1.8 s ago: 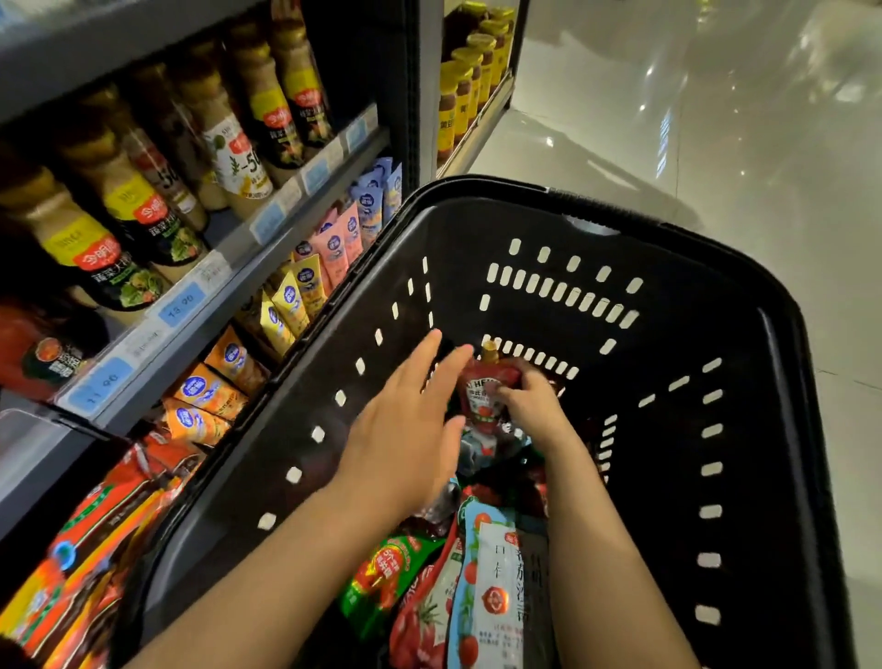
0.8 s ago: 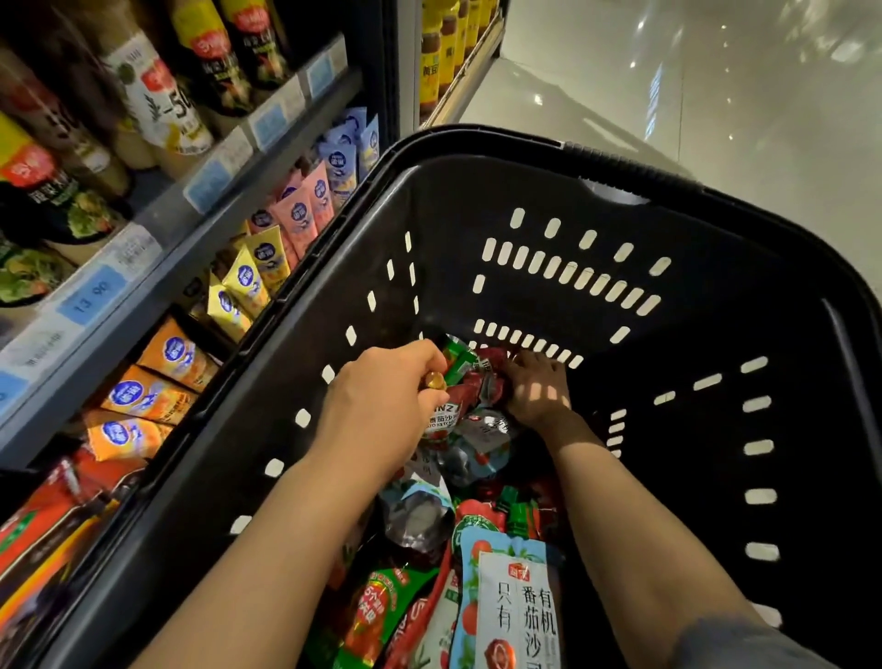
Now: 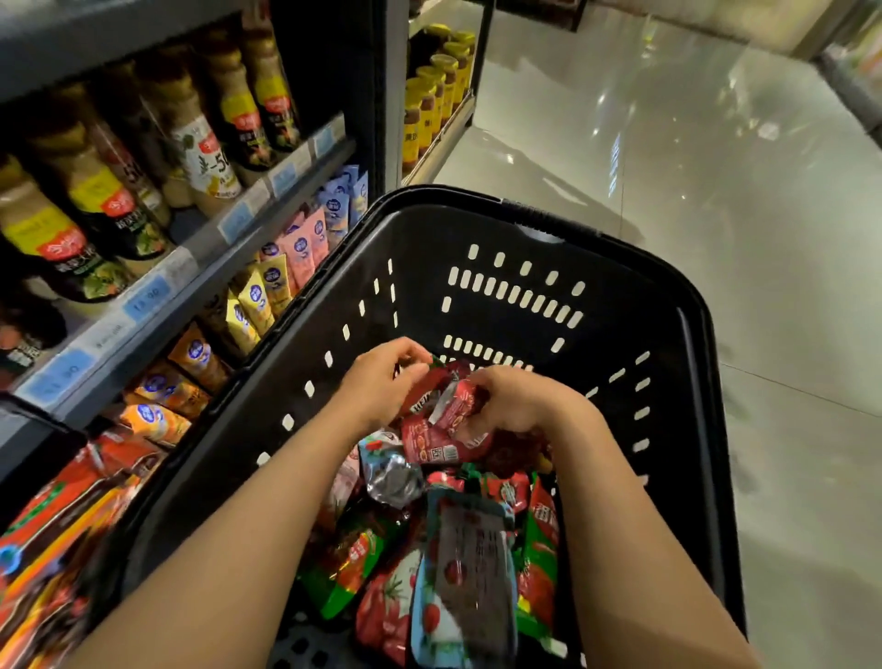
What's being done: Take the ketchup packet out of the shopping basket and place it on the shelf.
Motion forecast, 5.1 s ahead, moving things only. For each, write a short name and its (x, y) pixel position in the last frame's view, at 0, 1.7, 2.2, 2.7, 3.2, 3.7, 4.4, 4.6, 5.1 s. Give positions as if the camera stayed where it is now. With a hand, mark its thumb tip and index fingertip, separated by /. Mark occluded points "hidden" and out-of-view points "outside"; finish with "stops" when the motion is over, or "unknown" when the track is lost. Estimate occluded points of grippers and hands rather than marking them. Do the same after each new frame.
red Heinz ketchup pouch: (448, 439) (377, 567) (379, 569) (384, 556) (380, 553) (384, 548) (384, 549) (381, 552) (388, 546)
bunch of red Heinz ketchup pouches: (425, 393) (368, 552) (365, 554) (368, 546) (367, 540) (371, 536) (369, 536) (368, 539) (374, 534)
red Heinz ketchup pouch: hidden hidden hidden hidden (484, 399) (488, 414) (483, 398) (463, 390) (444, 408)
left hand: (426, 363)/(434, 362) (391, 524)/(426, 442) (405, 524)/(412, 478) (403, 498)/(389, 477) (394, 502)/(368, 476) (398, 493)/(391, 465) (398, 493)/(381, 471) (396, 496)/(381, 474) (403, 491)/(405, 464)
right hand: (459, 440)/(454, 411) (436, 512)/(416, 456) (498, 403)/(511, 387) (529, 413)/(535, 390) (491, 373)/(493, 361) (494, 398)/(495, 410) (487, 385)/(491, 369) (469, 363)/(478, 353) (518, 403)/(517, 393)

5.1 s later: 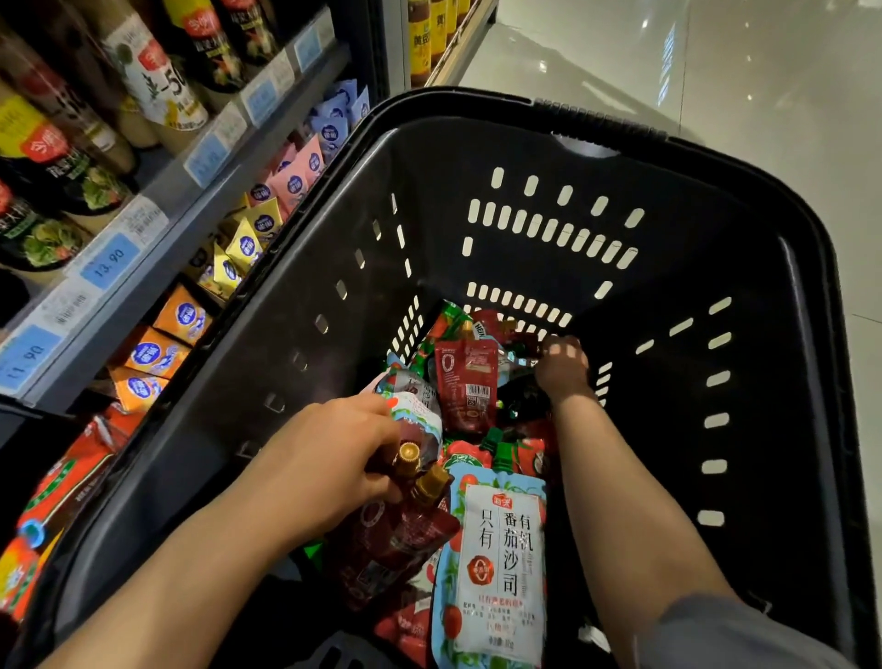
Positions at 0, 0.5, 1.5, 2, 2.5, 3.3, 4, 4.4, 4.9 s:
red Heinz ketchup pouch: hidden hidden (461, 389) (459, 390) (414, 408) hidden hidden hidden hidden
red Heinz ketchup pouch: (400, 545) (399, 542) (393, 549) (391, 548) outside hidden hidden hidden hidden
bunch of red Heinz ketchup pouches: (383, 531) (386, 529) (377, 538) (374, 539) (154, 666) hidden hidden hidden hidden
red Heinz ketchup pouch: (466, 383) (466, 383) (429, 373) (423, 374) (168, 441) hidden hidden hidden hidden
left hand: (416, 480)/(418, 447) (418, 476)/(426, 442) (406, 488)/(389, 458) (400, 485)/(376, 469) (109, 545)/(73, 450) unknown
right hand: (554, 357)/(553, 345) (550, 372)/(534, 359) (444, 355)/(445, 333) (438, 346)/(439, 323) (286, 321)/(238, 253) unknown

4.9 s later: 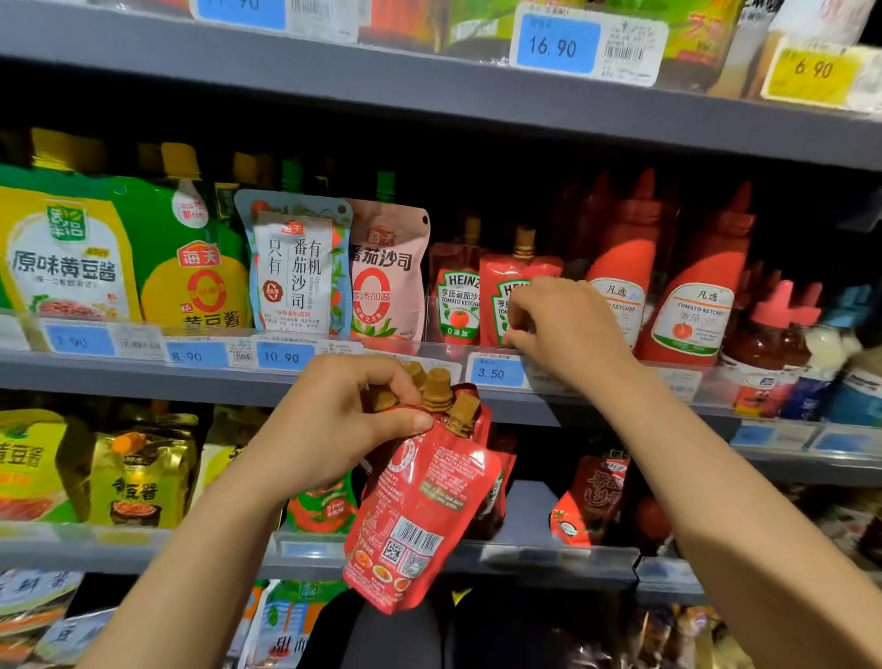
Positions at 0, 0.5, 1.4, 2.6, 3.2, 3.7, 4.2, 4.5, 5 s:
red Heinz ketchup pouch: (513, 292) (512, 295) (507, 313) stops
red Heinz ketchup pouch: (418, 513) (419, 519) (456, 515) (511, 287) (474, 292) (466, 292) (468, 289) (472, 286) (462, 286)
red Heinz ketchup pouch: hidden hidden hidden (415, 479) (402, 491) (399, 494) (411, 503) (415, 499) (421, 504)
bunch of red Heinz ketchup pouches: (411, 494) (411, 501) (428, 496) (404, 479) (392, 488) (388, 492) (399, 500) stops
left hand: (433, 419)/(420, 415) (435, 424)/(421, 420) (457, 420)/(438, 418) (410, 414)/(400, 410) (403, 422)/(385, 425) (398, 427)/(381, 427) (410, 435)/(394, 437) (411, 435)/(393, 440) (424, 438)/(405, 437)
right hand: (502, 330)/(514, 314) (522, 315)/(510, 316) (453, 463)/(492, 453) (497, 323)/(495, 222) (458, 313)/(470, 221) (468, 331)/(472, 229) (461, 340)/(474, 235) (462, 336)/(483, 234) (457, 331)/(469, 233)

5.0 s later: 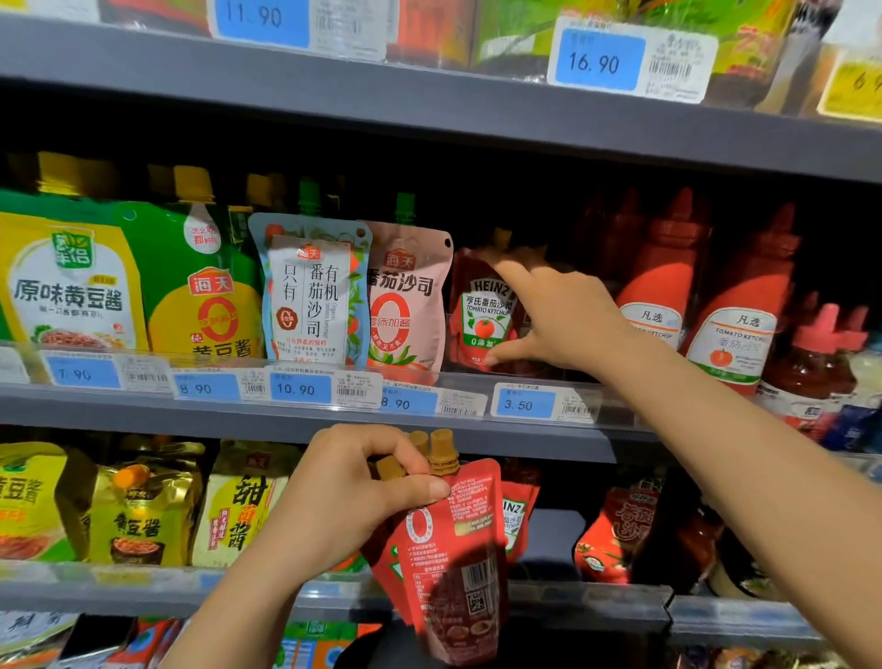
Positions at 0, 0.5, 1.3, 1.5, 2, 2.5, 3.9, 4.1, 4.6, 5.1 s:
red Heinz ketchup pouch: (551, 350) (551, 350) (551, 350) (549, 336) (546, 306) (550, 288) (520, 283) stops
red Heinz ketchup pouch: (485, 310) (480, 313) (490, 318) (486, 316) (481, 318) (483, 313) (478, 280) stops
red Heinz ketchup pouch: (452, 559) (468, 569) (471, 559) (483, 556) (487, 559) (453, 537) hidden hidden hidden (505, 504)
bunch of red Heinz ketchup pouches: (434, 555) (447, 565) (454, 554) (461, 551) (468, 556) (435, 535) hidden hidden hidden (464, 515)
left hand: (452, 482)/(433, 481) (462, 489)/(441, 486) (471, 482)/(445, 477) (475, 480)/(451, 477) (480, 485)/(460, 483) (444, 470)/(428, 464) (416, 474)/(400, 472) (422, 480)/(409, 473) (422, 484)/(405, 480) (480, 432)/(455, 432)
right hand: (480, 358)/(491, 254) (472, 348)/(482, 248) (529, 305)/(520, 253) (498, 322)/(500, 260) (513, 342)/(495, 284) (489, 355)/(508, 336) (456, 346)/(480, 341) (440, 349)/(470, 342) (445, 335)/(476, 325) (470, 484)/(486, 427)

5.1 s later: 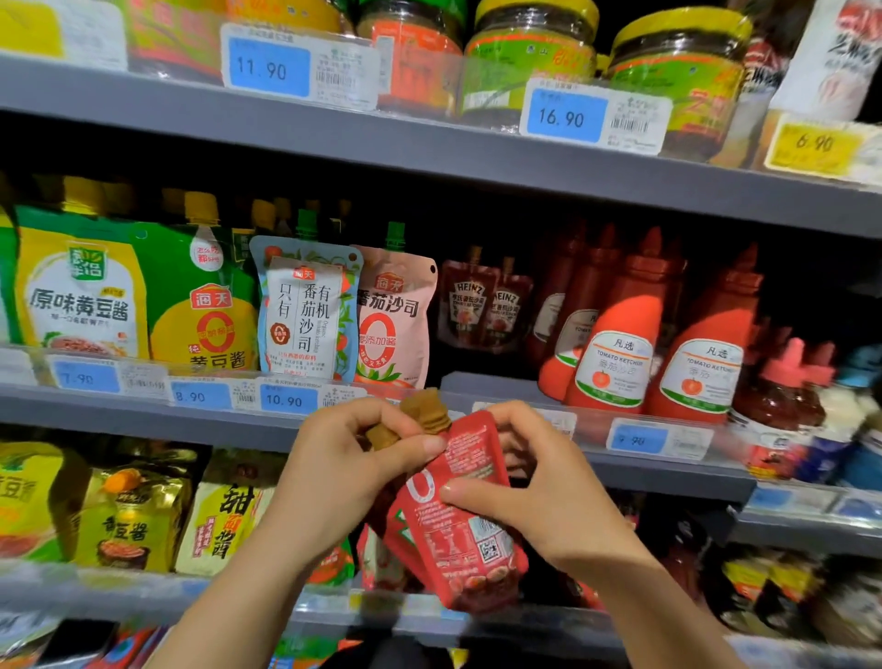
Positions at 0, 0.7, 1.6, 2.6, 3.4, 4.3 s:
red Heinz ketchup pouch: (462, 513) (479, 317) (476, 326) (469, 325) stops
red Heinz ketchup pouch: hidden hidden hidden hidden (491, 437) (494, 338)
bunch of red Heinz ketchup pouches: (427, 524) (372, 495) (395, 516) (398, 509) (471, 506) (355, 459)
left hand: (446, 446)/(426, 445) (367, 443)/(340, 435) (413, 465)/(368, 448) (406, 457)/(367, 450) (478, 446)/(434, 388) (376, 403)/(362, 350)
right hand: (435, 495)/(454, 442) (472, 297)/(479, 281) (483, 311)/(491, 262) (472, 319)/(484, 286) (458, 414)/(463, 404) (531, 275)/(509, 258)

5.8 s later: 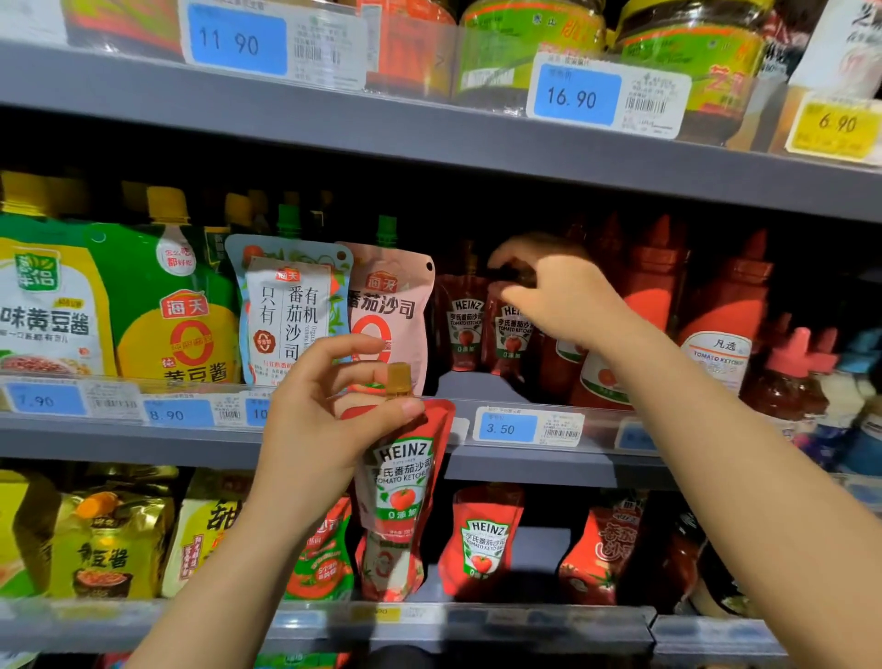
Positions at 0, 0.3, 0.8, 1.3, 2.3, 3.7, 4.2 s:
bunch of red Heinz ketchup pouches: (400, 472) (498, 483) (518, 344) (470, 337) (497, 349) hidden hidden
left hand: (421, 415)/(389, 346) (513, 410)/(444, 294) (421, 408)/(403, 370) (395, 429)/(387, 377) (653, 560)/(663, 496) outside outside
right hand: (499, 285)/(490, 265) (488, 396)/(479, 373) (546, 254)/(535, 241) (464, 274)/(464, 256) (777, 556)/(757, 524) outside outside

